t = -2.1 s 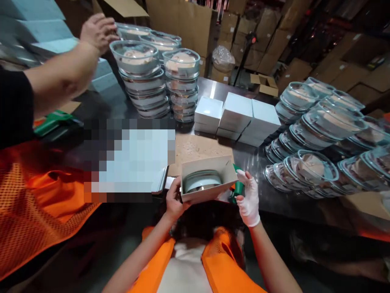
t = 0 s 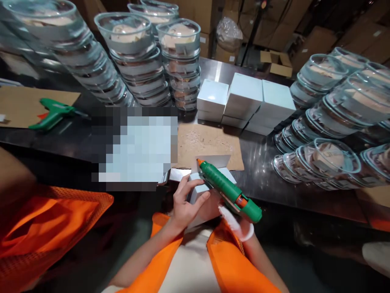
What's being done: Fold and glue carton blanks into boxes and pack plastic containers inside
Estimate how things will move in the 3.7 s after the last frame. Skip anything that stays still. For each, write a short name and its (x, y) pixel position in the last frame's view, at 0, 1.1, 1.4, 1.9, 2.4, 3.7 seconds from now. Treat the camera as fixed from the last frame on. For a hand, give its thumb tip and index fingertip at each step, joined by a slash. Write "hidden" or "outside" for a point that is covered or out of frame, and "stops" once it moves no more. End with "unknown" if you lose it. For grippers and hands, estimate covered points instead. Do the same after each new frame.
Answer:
white carton box: (208, 195) (204, 196) (212, 200) (203, 202) (199, 188) (213, 88)
green glue gun: (229, 191) (242, 166) stops
left hand: (206, 192)/(203, 184) (195, 187)/(192, 182) (202, 191)/(198, 185) (196, 190)/(197, 190) unknown
right hand: (216, 207)/(220, 204) (245, 167)/(244, 173) (227, 172)/(223, 165) (220, 194)/(212, 187) (219, 209)/(216, 200) (225, 183)/(222, 174)

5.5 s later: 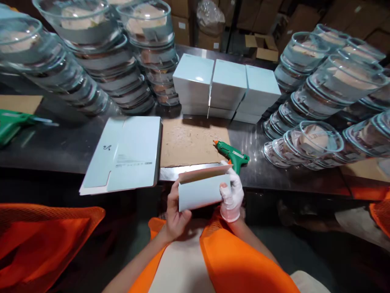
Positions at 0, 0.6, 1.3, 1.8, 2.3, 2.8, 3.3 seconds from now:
green glue gun: (233, 155) (233, 156) (232, 166) (231, 178) (236, 155) (230, 156) (230, 156)
white carton box: (204, 189) (194, 192) (195, 194) (196, 191) (197, 195) (202, 201) (198, 205)
left hand: (187, 212)/(187, 191) (183, 186)/(180, 179) (193, 186)/(189, 178) (192, 188)/(188, 180) (186, 186)/(183, 179) (193, 195)/(188, 185) (188, 195)/(187, 190)
right hand: (221, 182)/(222, 171) (231, 168)/(236, 170) unknown

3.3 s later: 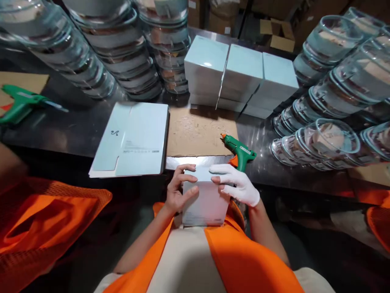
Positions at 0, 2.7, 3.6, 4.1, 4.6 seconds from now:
white carton box: (205, 196) (212, 177) (205, 159) (200, 157) (200, 159)
round clear plastic container: (335, 139) (249, 152) (203, 161) hidden hidden
left hand: (196, 186)/(195, 181) (197, 186)/(192, 157) (186, 185)/(184, 162) (187, 178)/(181, 163) (190, 181)/(183, 169)
right hand: (218, 188)/(209, 181) (256, 189)/(247, 181) (238, 177)/(247, 150) (224, 152)/(235, 135) (237, 164)/(242, 163)

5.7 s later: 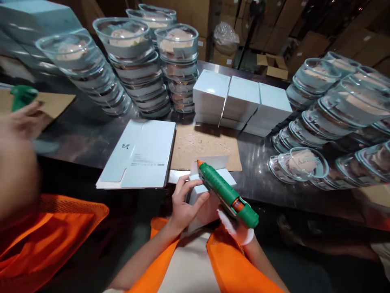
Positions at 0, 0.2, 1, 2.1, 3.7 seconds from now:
green glue gun: (242, 186) (242, 191) (243, 169) stops
white carton box: (206, 199) (207, 198) (203, 200) (210, 205) (284, 93)
left hand: (205, 192)/(202, 184) (203, 192)/(200, 183) (190, 191)/(189, 184) (195, 189)/(200, 189) (141, 139)/(127, 143)

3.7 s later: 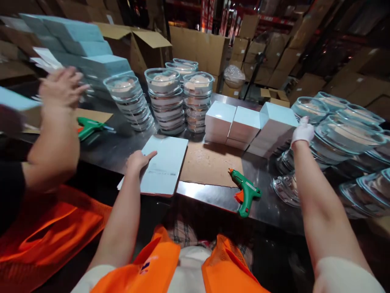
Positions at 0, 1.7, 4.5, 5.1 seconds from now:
white carton box: (158, 164) (216, 204) (207, 209) (213, 215)
left hand: (158, 152)/(145, 154) (196, 225)/(197, 207) (196, 200)/(193, 193) (197, 203)/(190, 188)
right hand: (308, 115)/(298, 122) (234, 206)/(230, 198) (248, 188)/(246, 202) (243, 205)/(224, 195)

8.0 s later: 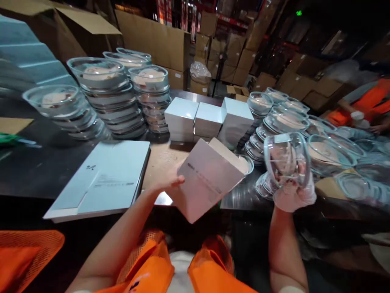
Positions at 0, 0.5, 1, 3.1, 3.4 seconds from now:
green glue gun: (206, 174) (206, 174) (206, 174) (195, 204) (215, 197)
white carton box: (207, 179) (185, 186) (184, 189) (180, 204) (179, 205)
round clear plastic container: hidden (184, 159) (167, 188) hidden hidden
left hand: (188, 176)/(191, 164) (155, 188)/(173, 167) unknown

